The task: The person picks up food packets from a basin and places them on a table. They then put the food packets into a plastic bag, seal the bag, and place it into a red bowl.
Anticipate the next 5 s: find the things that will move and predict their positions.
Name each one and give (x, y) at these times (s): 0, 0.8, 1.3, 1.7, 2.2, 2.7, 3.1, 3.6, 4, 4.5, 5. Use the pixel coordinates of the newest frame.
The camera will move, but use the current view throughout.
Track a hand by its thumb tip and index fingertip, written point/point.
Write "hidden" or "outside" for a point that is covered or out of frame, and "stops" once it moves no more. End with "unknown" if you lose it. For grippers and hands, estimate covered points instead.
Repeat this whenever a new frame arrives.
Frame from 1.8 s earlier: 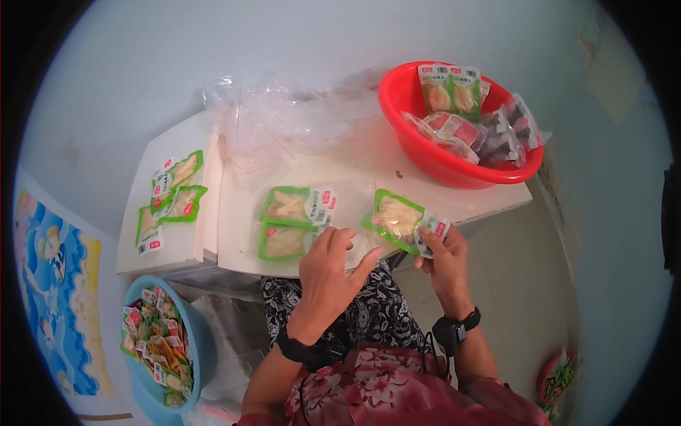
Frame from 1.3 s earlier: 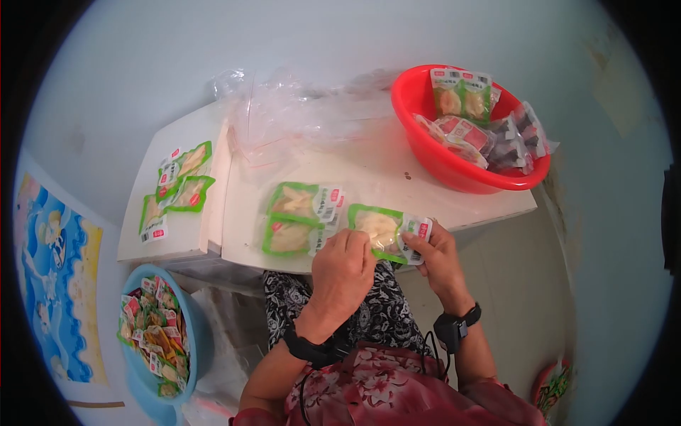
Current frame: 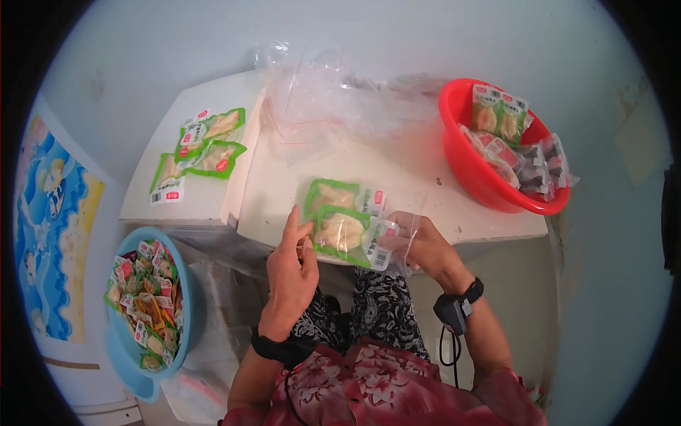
green-edged food packet: (352, 236) (348, 238) (340, 237) (335, 239) stops
green-edged food packet: (167, 179) (167, 179) (167, 179) (167, 179) (171, 179) (146, 202) (381, 200) (474, 218) (458, 237) (431, 244) (378, 210)
clear zip bag with green food packets: (356, 224) (356, 219) (358, 218) (325, 226) (324, 232) (324, 214) (324, 214) (365, 221) (365, 220) (374, 222) (361, 221)
left hand: (309, 243)/(296, 207) (318, 223)/(282, 190) (325, 230)/(298, 193) (265, 228)/(245, 199) (163, 188)/(139, 178) (132, 233)/(122, 227) (341, 240)/(323, 224) (405, 252)/(395, 230) (425, 255)/(416, 241) (417, 240)/(420, 237) (415, 245)/(418, 239)
right hand: (382, 240)/(378, 233) (386, 228)/(392, 222) (381, 230)/(387, 224) (413, 216)/(412, 219) (414, 215)/(414, 217) (472, 219)/(465, 217) (362, 274)/(375, 224) (491, 237)/(488, 232) (480, 243)/(477, 242) (457, 237)/(454, 239) (398, 208)/(399, 198)

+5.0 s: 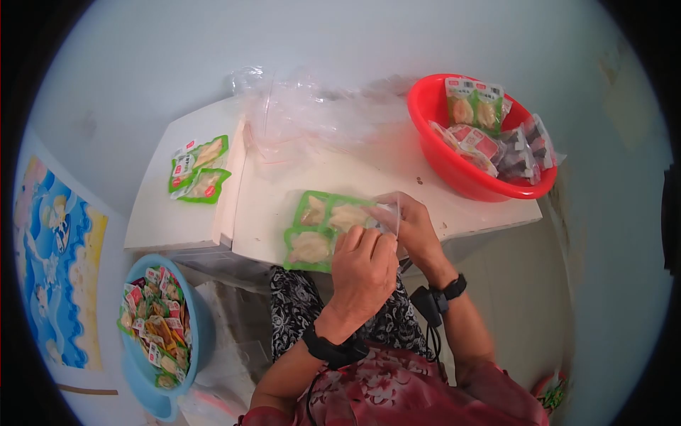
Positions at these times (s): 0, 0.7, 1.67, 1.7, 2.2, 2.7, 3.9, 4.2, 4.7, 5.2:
green-edged food packet: (315, 248) (331, 249) (331, 243) (332, 243) (331, 239) (338, 239) (329, 236) stops
green-edged food packet: (359, 216) (342, 211) (338, 207) (338, 205) (334, 201) (341, 199) (334, 201) stops
green-edged food packet with red dot: (203, 185) (203, 185) (203, 185) (203, 185) (203, 185) (203, 185) (206, 185) (191, 199) (320, 287) (442, 246)
left hand: (391, 246)/(392, 240) (300, 238)/(280, 187) (318, 227)/(291, 191) (319, 228)/(292, 190) (324, 230)/(288, 183) (335, 217)/(330, 198) (219, 200)/(205, 185) (176, 219)/(174, 208) (254, 279)/(267, 278) (353, 251)/(350, 238)
right hand: (375, 212)/(377, 202) (376, 208)/(392, 192) (365, 231)/(373, 210) (366, 230)/(374, 212) (361, 219)/(375, 218) (363, 232)/(373, 224) (401, 223)/(401, 216) (413, 224)/(412, 220) (413, 241)/(378, 241) (456, 249)/(454, 236)

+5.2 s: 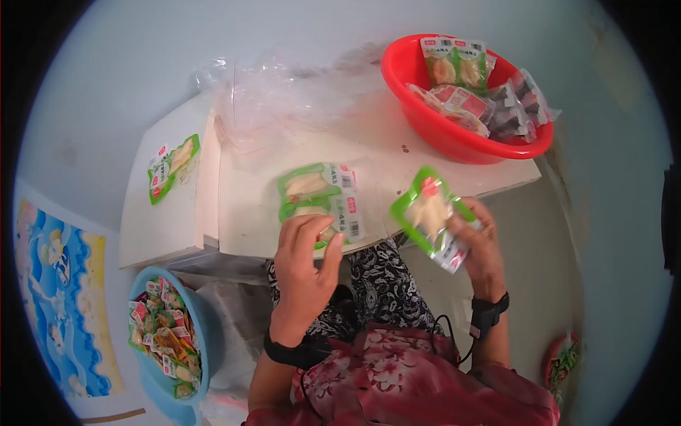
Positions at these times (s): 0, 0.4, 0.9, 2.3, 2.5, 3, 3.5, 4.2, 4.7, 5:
green-edged food packet with red dot: (435, 218) (420, 210) (392, 214) (332, 221) (312, 227) (312, 231) (330, 227) (339, 220) (321, 206) (305, 201)
clear zip bag with green food packets: (321, 202) (325, 204) (324, 206) (332, 206) (327, 210) (327, 212) (328, 212) (336, 206) (302, 182) (289, 180)
left hand: (337, 237)/(331, 224) (384, 219)/(366, 215) (377, 219)/(374, 220) (275, 220)/(256, 198) (278, 220)/(259, 198) (296, 229)/(273, 201) (316, 241)/(278, 207) (342, 163)/(325, 146) (241, 181)/(240, 167) (235, 204)/(225, 182)
right hand: (451, 221)/(447, 207) (431, 209)/(427, 201) (401, 209)/(396, 204) (373, 207)/(376, 195) (352, 213)/(354, 201) (360, 208)/(359, 199) (398, 198)/(404, 198) (387, 196)/(401, 158) (346, 134)/(346, 84) (334, 138)/(328, 113)

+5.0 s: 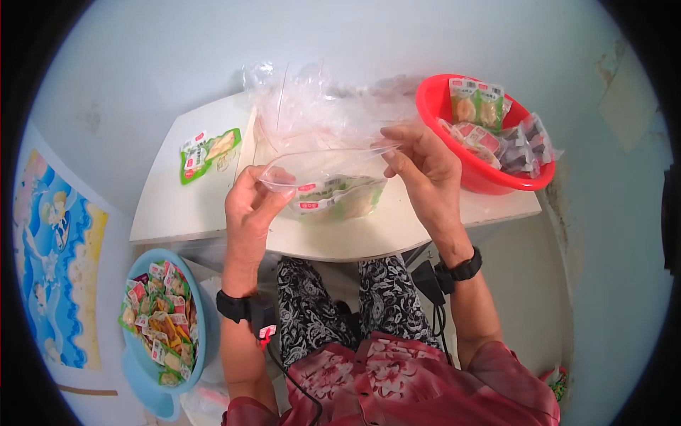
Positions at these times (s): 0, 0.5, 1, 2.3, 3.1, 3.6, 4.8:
green-edged food packet with red dot: (356, 198) (364, 199) (359, 213) (357, 219) (367, 212) (371, 221) hidden
clear zip bag with green food packets: (332, 183) (338, 182) (338, 196) (333, 205) (345, 203) (347, 210) (344, 224)
left hand: (289, 192)/(281, 172) (323, 198)/(316, 184) (321, 203)/(314, 185) (286, 187)/(283, 164) (315, 204)/(318, 191) (310, 195)/(319, 191) (310, 243)/(307, 238)
right hand: (388, 151)/(386, 130) (409, 139)/(407, 125) (378, 176)/(389, 149) (373, 187)/(367, 187) (383, 183)/(376, 182) (385, 176)/(376, 176) (388, 229)/(394, 238)

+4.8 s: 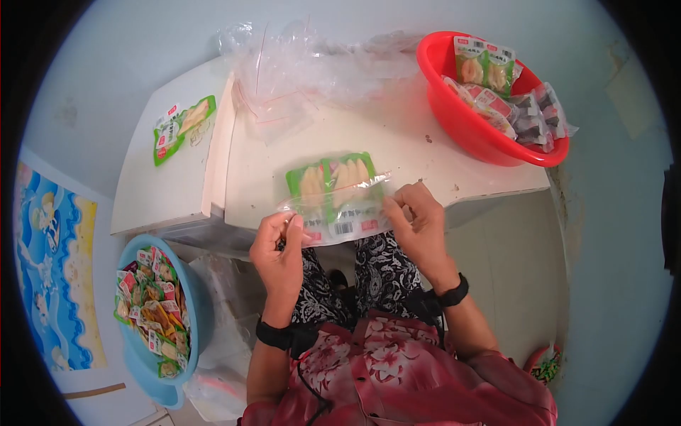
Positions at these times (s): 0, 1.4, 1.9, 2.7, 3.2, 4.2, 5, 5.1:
clear zip bag with green food packets: (335, 198) (331, 190) (335, 166) (359, 145) (496, 37) (470, 61) stops
left hand: (297, 221)/(294, 215) (303, 233)/(315, 192) (295, 183)/(309, 165) (315, 178)/(284, 120) (303, 172)/(286, 137) (299, 175)/(295, 150) (294, 175)/(293, 154) (293, 175)/(292, 154)
right hand: (387, 203)/(394, 214) (374, 230)/(371, 200) (357, 203)/(360, 173) (388, 137)/(392, 134) (505, 29)/(505, 28) (473, 20)/(470, 14) (335, 89)/(340, 86) (339, 81)/(343, 79)

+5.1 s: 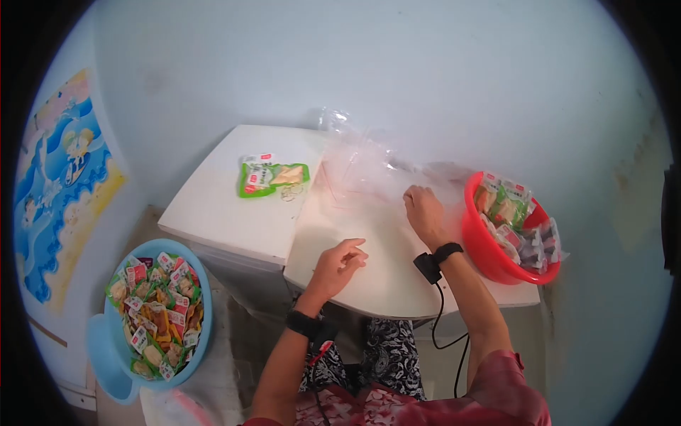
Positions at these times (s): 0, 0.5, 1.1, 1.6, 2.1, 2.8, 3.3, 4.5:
empty clear zip bag: (392, 183) (390, 215) (370, 231) stops
green-edged food packet: hidden hidden (141, 359) (143, 349) (133, 338) (204, 203) (241, 195) (241, 195)
left hand: (360, 258)/(363, 242) (360, 257)/(361, 243) (297, 311)/(294, 294) (139, 347)/(120, 338) (146, 351)/(114, 337) (181, 206)/(178, 192) (122, 304)/(114, 293) (133, 336)/(126, 333)
right hand: (408, 197)/(410, 196) (417, 238)/(418, 234) (394, 261)/(393, 258) (396, 260)/(394, 259) (395, 261)/(393, 258) (398, 261)/(397, 258) (397, 263)/(395, 260) (391, 260)/(391, 260)

